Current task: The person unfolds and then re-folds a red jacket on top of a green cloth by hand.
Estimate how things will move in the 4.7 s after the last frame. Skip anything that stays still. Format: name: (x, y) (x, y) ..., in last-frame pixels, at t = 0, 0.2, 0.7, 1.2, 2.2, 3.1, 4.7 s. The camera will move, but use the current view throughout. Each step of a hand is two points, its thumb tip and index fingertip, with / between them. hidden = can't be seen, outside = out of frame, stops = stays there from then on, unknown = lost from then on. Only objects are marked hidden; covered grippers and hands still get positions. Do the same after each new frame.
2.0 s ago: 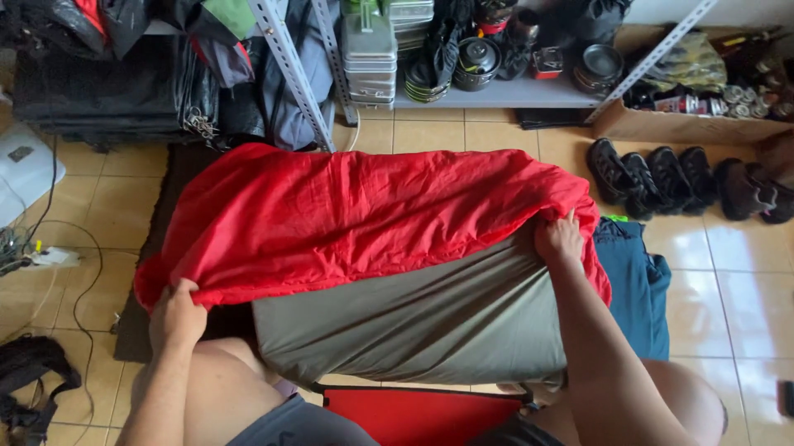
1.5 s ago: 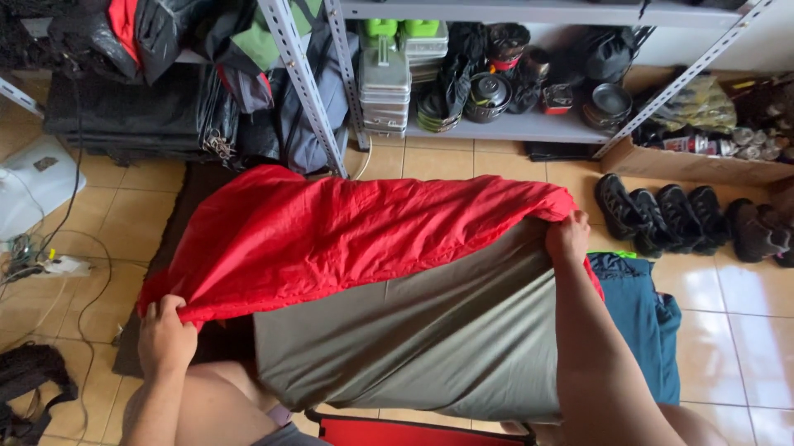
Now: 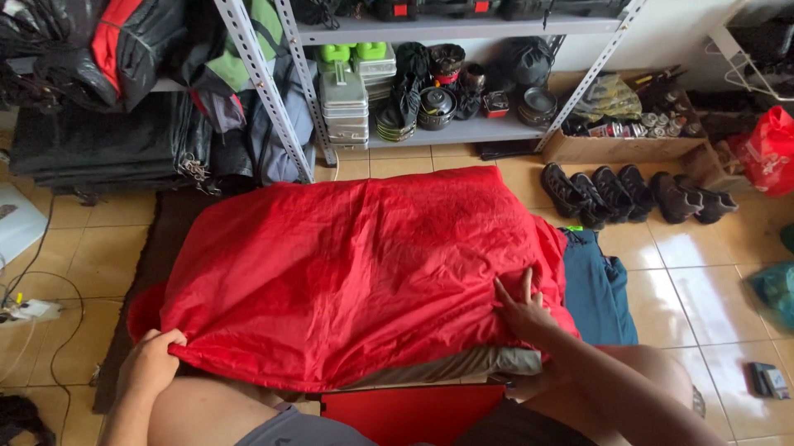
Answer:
red jacket: (357, 275) (357, 268) (355, 262) (365, 278) (303, 259) (322, 316) (405, 287)
left hand: (164, 358)/(187, 346) (174, 347)/(190, 337) (158, 341)/(165, 323) (178, 340)/(175, 315) outside (76, 370)/(91, 355) (293, 420)/(299, 404)
right hand: (494, 309)/(493, 279) (497, 295)/(494, 271) (535, 283)/(527, 269) (494, 317)/(492, 285) (287, 338)/(276, 318) (432, 365)/(418, 341) (515, 350)/(508, 335)

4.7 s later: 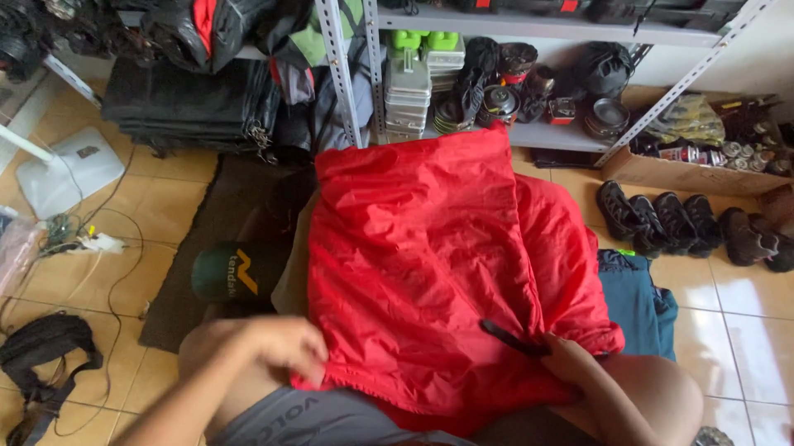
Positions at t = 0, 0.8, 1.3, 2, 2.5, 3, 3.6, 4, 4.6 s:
red jacket: (440, 273) (444, 277) (454, 276) (447, 262) (486, 211) (481, 241) (446, 241) (442, 241) (450, 246)
left hand: (317, 375)/(323, 362) (305, 150)/(318, 154) (353, 137)/(343, 118) (359, 370)/(346, 292) (295, 252)/(273, 235) (343, 248)/(333, 230) (230, 201)/(224, 182) (228, 228)/(227, 188) (252, 236)/(254, 216)

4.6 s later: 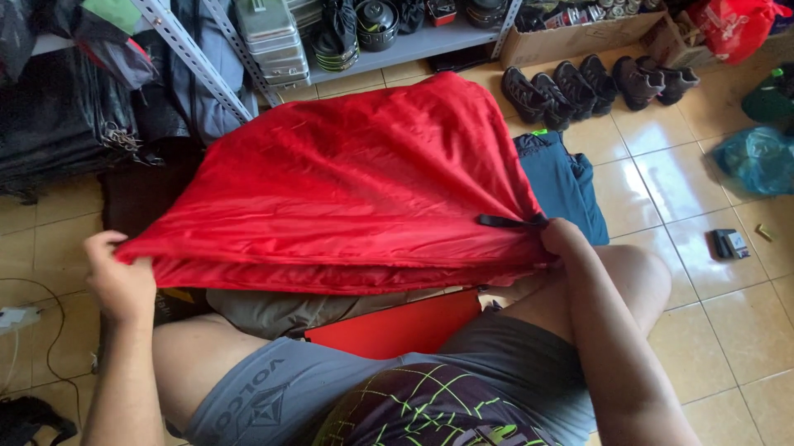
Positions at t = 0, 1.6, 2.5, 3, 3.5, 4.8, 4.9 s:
red jacket: (354, 192) (360, 206) (358, 207) (356, 206) (357, 203) (366, 211) (361, 209)
left hand: (132, 259)/(120, 238) (143, 367)/(162, 348) (269, 263)/(226, 239) (268, 236)/(227, 212) (263, 239)/(221, 219) (262, 309)/(249, 285) (261, 307)/(250, 285)
right hand: (544, 231)/(546, 237) (555, 226)/(552, 222) (502, 185)/(519, 181) (503, 168)/(507, 161) (493, 144)/(501, 139) (500, 206)/(499, 181) (501, 198)/(500, 174)

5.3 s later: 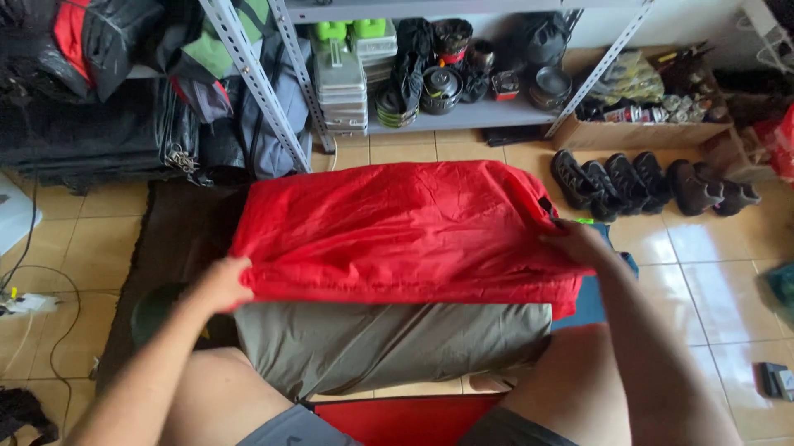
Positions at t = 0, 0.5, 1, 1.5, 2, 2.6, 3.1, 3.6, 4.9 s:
red jacket: (403, 235) (420, 57) (392, 250) (400, 254) (387, 254) (414, 251) (425, 247) stops
left hand: (257, 293)/(254, 271) (41, 6)/outside (206, 361)/(207, 349) (207, 311)/(189, 307) (169, 315)/(163, 302) (164, 318)/(167, 297) (218, 321)/(216, 299) (206, 320)/(206, 321) (228, 329)/(215, 311)
right hand: (544, 235)/(558, 224) outside (549, 259)/(573, 249) (571, 248)/(579, 256) (567, 302)/(573, 313) (601, 284)/(587, 286) (607, 269)/(608, 280) (616, 298)/(625, 277) (588, 275)/(591, 279)

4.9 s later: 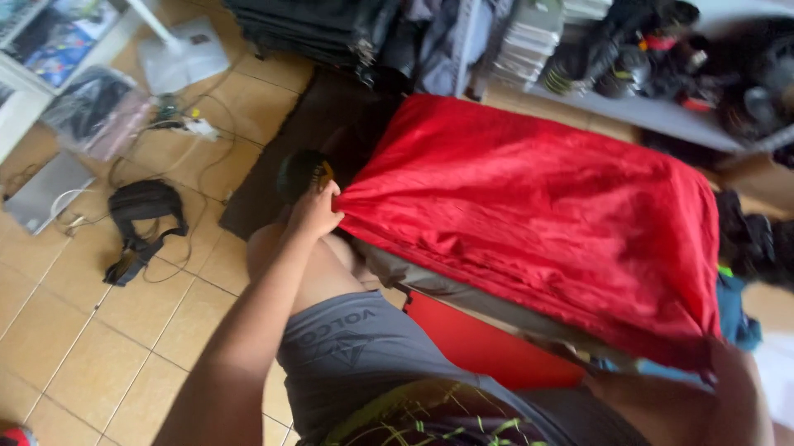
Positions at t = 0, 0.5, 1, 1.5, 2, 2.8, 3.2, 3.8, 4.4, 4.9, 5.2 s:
red jacket: (540, 223) (522, 205) (527, 212) (535, 209) (538, 202) (539, 199) (535, 206) (548, 204) (592, 154) (644, 58) (633, 63)
left hand: (341, 212)/(337, 193) (321, 183)/(319, 173) (396, 258)/(424, 223) (436, 262)/(457, 245) (406, 227)/(417, 211) (422, 226)/(427, 221) (425, 233)/(433, 226) (434, 231)/(450, 216) (402, 88)/(411, 73) outside outside
right hand: (704, 333)/(703, 340) (735, 342)/(737, 338) (683, 356)/(697, 355) (596, 336)/(600, 294) (648, 329)/(669, 302) (648, 309)/(679, 305) (675, 319)/(678, 307) (697, 321)/(714, 315) (784, 274)/(787, 242) outside unknown

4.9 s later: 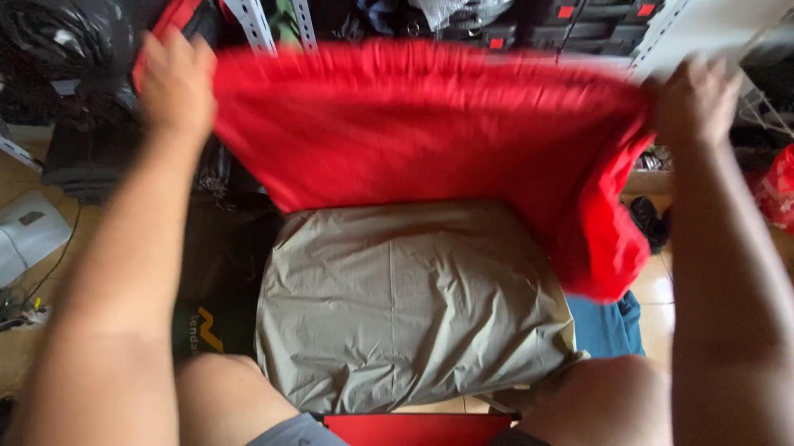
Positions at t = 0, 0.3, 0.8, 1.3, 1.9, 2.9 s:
red jacket: (428, 130) (421, 137) (397, 269) (401, 259) (399, 271) (399, 264)
left hand: (202, 76)/(201, 60) (88, 148)/(92, 137) (217, 342)/(234, 321) (374, 302)/(374, 290) (300, 372)/(326, 327) (206, 351)/(236, 334)

